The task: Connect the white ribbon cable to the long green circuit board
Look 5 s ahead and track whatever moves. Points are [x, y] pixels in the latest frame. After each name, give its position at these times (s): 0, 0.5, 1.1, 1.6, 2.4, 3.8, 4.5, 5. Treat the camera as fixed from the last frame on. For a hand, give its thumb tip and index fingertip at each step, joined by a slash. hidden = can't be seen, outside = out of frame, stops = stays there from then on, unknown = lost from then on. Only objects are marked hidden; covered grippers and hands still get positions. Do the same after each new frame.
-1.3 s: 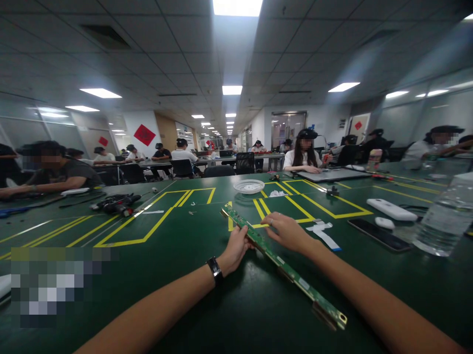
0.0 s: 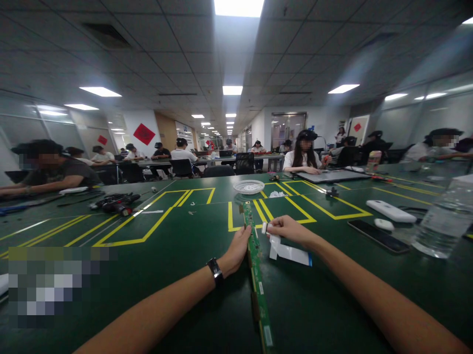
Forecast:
long green circuit board: [256, 268] [256, 268] [256, 268] [255, 268] [253, 270] [253, 269] [286, 227] [284, 230]
white ribbon cable: [287, 252] [287, 255] [288, 254] [288, 256] [288, 256] [287, 258] [318, 237] [308, 233]
left hand: [252, 225]/[259, 228] [255, 227]/[262, 230] [257, 228]/[263, 232] [257, 230]/[263, 232] [257, 229]/[260, 234] [257, 230]/[260, 236] [252, 232]/[253, 224] [266, 247]/[273, 243]
right hand: [267, 230]/[269, 236] [263, 231]/[268, 242] [264, 232]/[268, 241] [263, 234]/[268, 244] [262, 235]/[268, 245] [260, 236]/[266, 247] [309, 218]/[308, 218] [305, 221]/[303, 219]

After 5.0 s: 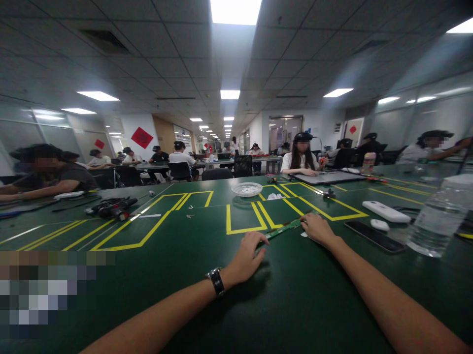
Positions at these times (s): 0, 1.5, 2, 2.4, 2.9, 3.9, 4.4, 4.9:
long green circuit board: [281, 232] [285, 228] [291, 241] [289, 240] [294, 243] [278, 225] [254, 233] [253, 261]
white ribbon cable: [305, 234] [314, 229] stops
left hand: [263, 249]/[269, 245] [272, 265]/[276, 267] [280, 284]/[277, 284] [278, 284]/[277, 283] [280, 287]/[280, 286] [263, 243]/[266, 240] [239, 223]/[245, 231] [237, 223]/[247, 226]
right hand: [302, 222]/[300, 221] [283, 228]/[283, 228] [281, 226]/[284, 224] [281, 227]/[286, 228] [281, 230]/[284, 227] [280, 222]/[280, 225] [257, 240]/[251, 228] [285, 220]/[285, 216]

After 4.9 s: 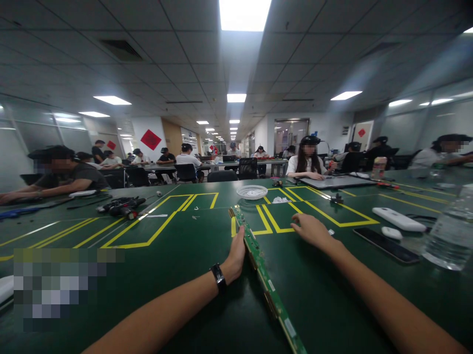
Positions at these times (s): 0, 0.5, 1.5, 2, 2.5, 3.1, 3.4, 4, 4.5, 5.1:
white ribbon cable: [330, 232] [326, 248] [345, 246] [351, 249] [299, 254] [294, 263] [295, 263] [296, 263] [295, 265] [293, 266]
left hand: [243, 226]/[254, 229] [252, 229]/[258, 242] [259, 235]/[264, 247] [260, 235]/[264, 247] [261, 233]/[269, 242] [260, 233]/[270, 245] stops
right hand: [291, 224]/[292, 221] [310, 230]/[314, 231] [336, 228]/[335, 225] [339, 226]/[338, 224] [273, 237]/[270, 236] [266, 241]/[270, 250] [266, 241]/[271, 251] [266, 242]/[272, 250] [266, 242]/[271, 251] [261, 242]/[267, 250]

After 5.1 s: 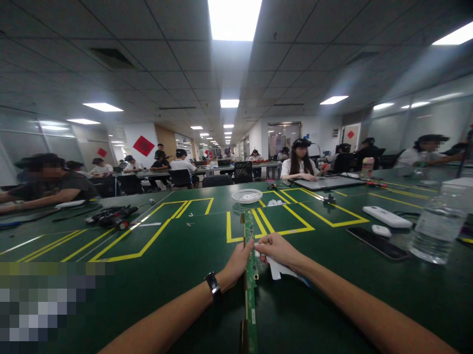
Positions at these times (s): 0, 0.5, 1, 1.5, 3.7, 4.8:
long green circuit board: [251, 274] [262, 262] [282, 223] [277, 229] stops
white ribbon cable: [283, 269] [297, 251] [304, 241] stops
left hand: [254, 238]/[262, 251] [245, 237]/[244, 232] [262, 257]/[267, 249] [264, 260]/[269, 256] [271, 279]/[276, 272] [273, 276]/[279, 273]
right hand: [254, 246]/[260, 254] [274, 228]/[277, 236] [299, 220]/[302, 217] [300, 227]/[303, 223] [334, 219]/[342, 213] [280, 233]/[279, 228]

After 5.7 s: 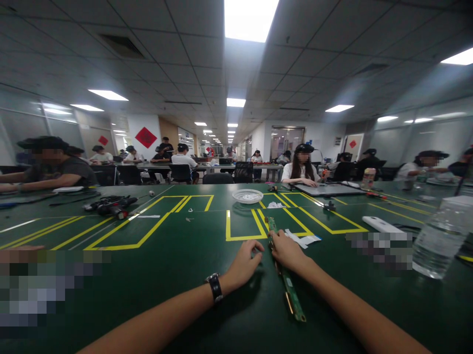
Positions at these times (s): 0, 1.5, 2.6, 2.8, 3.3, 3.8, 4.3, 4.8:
long green circuit board: [281, 261] [252, 273] [248, 276] [247, 277] [249, 279] stops
white ribbon cable: [302, 240] [302, 240] [295, 254] [284, 261] [282, 265] [282, 266] [282, 268] [284, 271]
left hand: [258, 255]/[263, 252] [248, 241]/[250, 238] [254, 238]/[257, 240] [253, 236]/[257, 239] [256, 238]/[260, 241] [256, 237]/[259, 240] [256, 238]/[260, 240] [256, 242]/[259, 241]
right hand: [275, 247]/[269, 236] [285, 231]/[282, 223] [283, 242]/[279, 237] [267, 243]/[267, 247] [259, 241]/[262, 251] [259, 241]/[263, 252] [258, 243]/[262, 253] [257, 246]/[264, 256]

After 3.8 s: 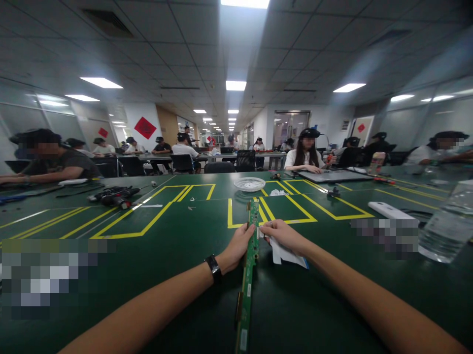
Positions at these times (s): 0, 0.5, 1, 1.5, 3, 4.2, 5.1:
long green circuit board: [249, 265] [250, 265] [253, 265] [253, 266] [279, 221] [281, 216] [281, 216]
white ribbon cable: [284, 254] [284, 256] [287, 258] [287, 259] [304, 238] stops
left hand: [257, 225]/[260, 227] [258, 226]/[261, 227] [257, 229]/[260, 228] [259, 229]/[261, 228] [246, 222]/[246, 218] [269, 245]/[270, 239] [270, 248]/[273, 247]
right hand: [260, 228]/[265, 239] [259, 230]/[264, 239] [259, 233]/[266, 243] [258, 233]/[265, 244] [306, 216]/[309, 217] [288, 221]/[286, 215] [295, 218]/[293, 216]

